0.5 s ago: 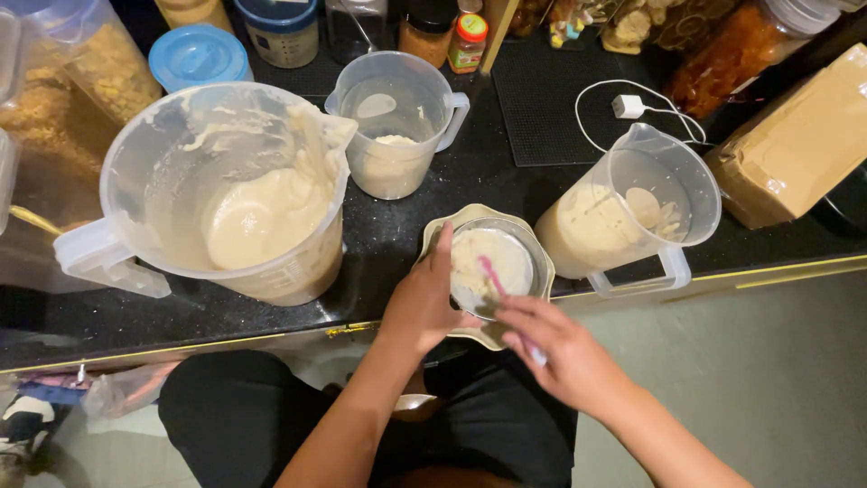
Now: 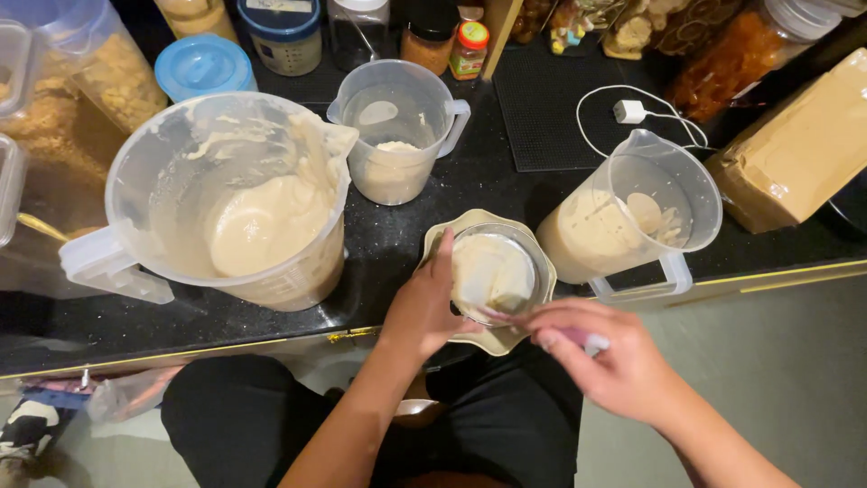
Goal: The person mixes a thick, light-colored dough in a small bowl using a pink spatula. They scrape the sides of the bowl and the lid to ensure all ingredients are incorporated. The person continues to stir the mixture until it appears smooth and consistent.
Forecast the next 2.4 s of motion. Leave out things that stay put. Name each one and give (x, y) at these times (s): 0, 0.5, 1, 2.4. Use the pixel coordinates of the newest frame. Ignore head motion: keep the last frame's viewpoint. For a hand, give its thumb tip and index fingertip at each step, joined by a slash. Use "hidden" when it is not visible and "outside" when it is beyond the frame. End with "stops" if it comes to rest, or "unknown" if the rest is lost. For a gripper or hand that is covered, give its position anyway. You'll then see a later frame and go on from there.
pink spatula: (542, 328) (546, 336) (555, 292) (518, 290)
right hand: (541, 336)/(524, 332) (544, 349)/(529, 343) (542, 296)/(534, 292) (526, 287)/(519, 288)

